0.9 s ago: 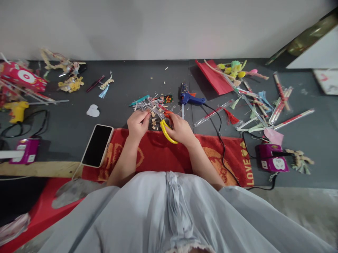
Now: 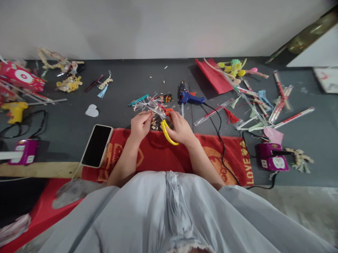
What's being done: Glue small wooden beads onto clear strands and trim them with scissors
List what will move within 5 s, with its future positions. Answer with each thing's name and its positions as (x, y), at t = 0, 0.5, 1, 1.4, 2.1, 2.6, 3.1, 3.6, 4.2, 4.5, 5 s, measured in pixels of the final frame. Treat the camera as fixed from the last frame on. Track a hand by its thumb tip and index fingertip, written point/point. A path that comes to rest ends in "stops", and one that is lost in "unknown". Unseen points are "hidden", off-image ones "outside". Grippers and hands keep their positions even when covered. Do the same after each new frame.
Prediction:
left hand: (152, 115)/(154, 121) (149, 114)/(152, 114) (152, 115)/(154, 119) (149, 114)/(151, 117) (151, 115)/(152, 120) (152, 117)/(151, 124) (149, 115)/(150, 121) (155, 118)/(153, 127) (152, 116)/(150, 126) (155, 120)/(153, 128) (152, 117)/(151, 126)

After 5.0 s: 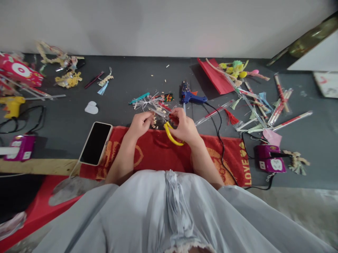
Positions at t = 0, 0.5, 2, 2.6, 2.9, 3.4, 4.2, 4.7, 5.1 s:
left hand: (153, 115)/(151, 124) (154, 114)/(154, 113) (154, 115)/(156, 116) (156, 119)/(161, 119) (154, 119)/(158, 123) (153, 114)/(155, 119) (155, 114)/(157, 113) (155, 115)/(157, 114) (157, 116)/(160, 118)
right hand: (165, 127)/(170, 115) (166, 126)/(170, 115) (166, 127)/(170, 114) (165, 130)/(169, 111) (161, 129)/(169, 112) (164, 127)/(169, 113) (160, 129)/(168, 108) stops

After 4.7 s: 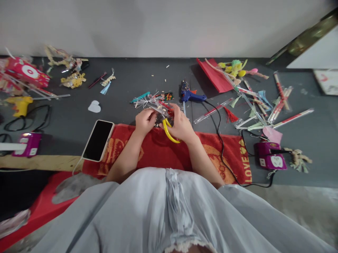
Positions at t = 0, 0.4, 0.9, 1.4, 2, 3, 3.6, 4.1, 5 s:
left hand: (156, 113)/(157, 112) (157, 114)/(160, 116) (156, 114)/(160, 117) (157, 111)/(158, 115) (159, 112)/(159, 120) (157, 112)/(157, 118) (156, 112)/(157, 111) (155, 112)/(155, 112) (155, 113)/(156, 115)

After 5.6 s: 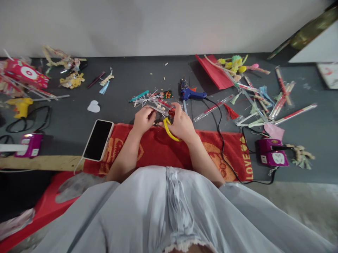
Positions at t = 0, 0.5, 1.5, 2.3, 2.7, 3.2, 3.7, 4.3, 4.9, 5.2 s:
scissors with yellow and red handles: (166, 116) (166, 116) (168, 117) (176, 110) (178, 107) (179, 105) (181, 107) (180, 107) (174, 108) (174, 108)
thin wooden stick: hidden hidden hidden (162, 96) (165, 91) (170, 88) (175, 87) (174, 88) (166, 91) (165, 89)
left hand: (155, 112)/(157, 112) (156, 112)/(158, 110) (159, 113)/(162, 114) (154, 107)/(153, 108) (184, 121)/(174, 101) (190, 119)/(178, 98) (181, 111)/(176, 99) (184, 110)/(175, 100) (185, 126)/(178, 101) (183, 123)/(176, 102)
right hand: (159, 122)/(171, 105) (160, 122)/(172, 105) (163, 121)/(170, 109) (168, 110)/(177, 107) (170, 107)/(178, 105) (171, 109)/(178, 103) (174, 104)/(179, 103) (173, 105)/(178, 103) (169, 114)/(174, 103) (170, 112)/(175, 103)

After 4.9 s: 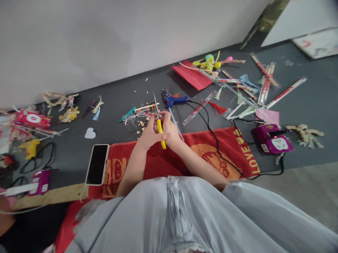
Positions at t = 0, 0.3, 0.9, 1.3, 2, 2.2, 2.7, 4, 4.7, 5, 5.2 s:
scissors with yellow and red handles: (159, 120) (160, 119) (157, 120) (157, 121) (154, 125) (152, 128) (153, 129) (155, 128) (159, 138) (160, 142) (159, 143)
thin wooden stick: (147, 107) (146, 105) (142, 107) (141, 108) (134, 121) (134, 124) (137, 125) (141, 122) (147, 133) (148, 136) (146, 139)
left hand: (169, 135)/(161, 113) (169, 132)/(160, 113) (167, 132)/(160, 113) (163, 127)/(152, 112) (137, 125)/(137, 122) (138, 127)/(138, 124) (141, 127)/(142, 126) (143, 125)/(145, 123) (147, 134)/(146, 136) (147, 138)/(148, 138) (146, 140)/(148, 139)
right hand: (155, 126)/(159, 115) (156, 125)/(160, 114) (154, 125)/(157, 115) (154, 125)/(158, 115) (152, 130)/(155, 117) (148, 131)/(154, 118) (147, 133)/(154, 119) (148, 132)/(155, 118) (152, 144)/(159, 131) (152, 149)/(158, 132) (151, 151)/(157, 135)

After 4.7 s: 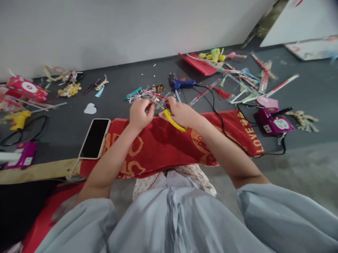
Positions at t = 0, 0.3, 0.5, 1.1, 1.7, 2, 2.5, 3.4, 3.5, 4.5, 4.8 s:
scissors with yellow and red handles: (165, 110) (166, 112) (166, 112) (167, 113) stops
thin wooden stick: (153, 104) (154, 106) (152, 109) (155, 110) (154, 112) stops
left hand: (153, 104)/(151, 109) (153, 106)/(154, 111) (152, 108)/(154, 110) (155, 110)/(156, 112) (154, 112)/(156, 114) (155, 111)/(156, 115) (156, 112)/(157, 115) (155, 113)/(158, 116) (155, 112)/(158, 116) (157, 113)/(157, 121) (156, 112)/(156, 120)
right hand: (159, 113)/(165, 104) (159, 117)/(164, 104) (157, 118)/(164, 106) (160, 119)/(165, 109) (158, 119)/(167, 110) (160, 119)/(168, 112) (159, 120)/(167, 109) (159, 119)/(169, 112) stops

